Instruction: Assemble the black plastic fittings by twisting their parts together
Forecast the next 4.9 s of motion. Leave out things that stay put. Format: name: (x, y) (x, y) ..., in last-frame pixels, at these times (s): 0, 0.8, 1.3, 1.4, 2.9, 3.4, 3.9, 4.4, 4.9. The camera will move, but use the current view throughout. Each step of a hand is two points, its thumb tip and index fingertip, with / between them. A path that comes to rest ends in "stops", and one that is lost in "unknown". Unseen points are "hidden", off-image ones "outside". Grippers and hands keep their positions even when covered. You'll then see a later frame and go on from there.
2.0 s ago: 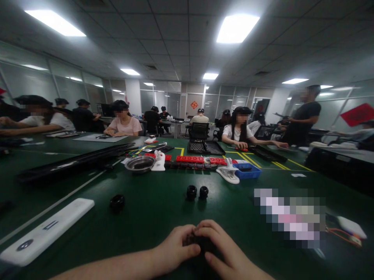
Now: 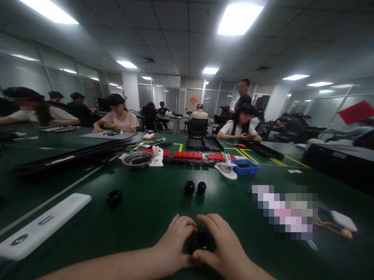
left hand: (200, 265)/(199, 238) (199, 259)/(201, 232) (200, 258)/(200, 232) (199, 257)/(200, 233) (196, 257)/(200, 231) (197, 255)/(201, 231) (198, 256)/(200, 230) stops
right hand: (195, 254)/(195, 221) (204, 261)/(198, 218) (199, 259)/(200, 214) (195, 256)/(200, 216) (201, 254)/(196, 221) (204, 252)/(197, 222) (203, 258)/(196, 221) (202, 259)/(198, 220) outside

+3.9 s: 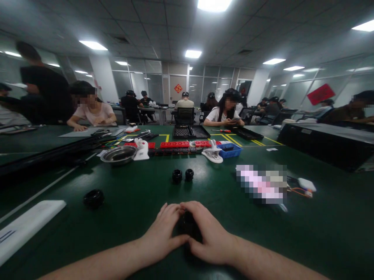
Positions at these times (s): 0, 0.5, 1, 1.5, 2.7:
right hand: (191, 238)/(182, 207) (190, 240)/(184, 205) outside/(187, 268) (184, 241)/(180, 229) (311, 185)/(322, 193)

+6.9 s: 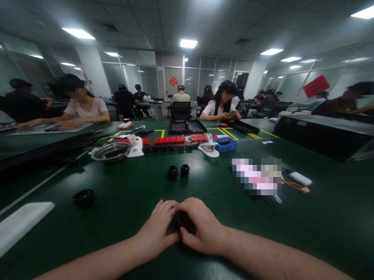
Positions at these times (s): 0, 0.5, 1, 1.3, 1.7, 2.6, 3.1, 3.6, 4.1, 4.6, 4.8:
right hand: (185, 230)/(175, 212) (185, 233)/(174, 213) (188, 237)/(173, 215) (179, 235)/(178, 203) (183, 240)/(179, 216) (188, 234)/(174, 212) (190, 238)/(174, 209) (183, 231)/(176, 202) (180, 235)/(177, 198) (179, 237)/(178, 197) (184, 231)/(176, 201)

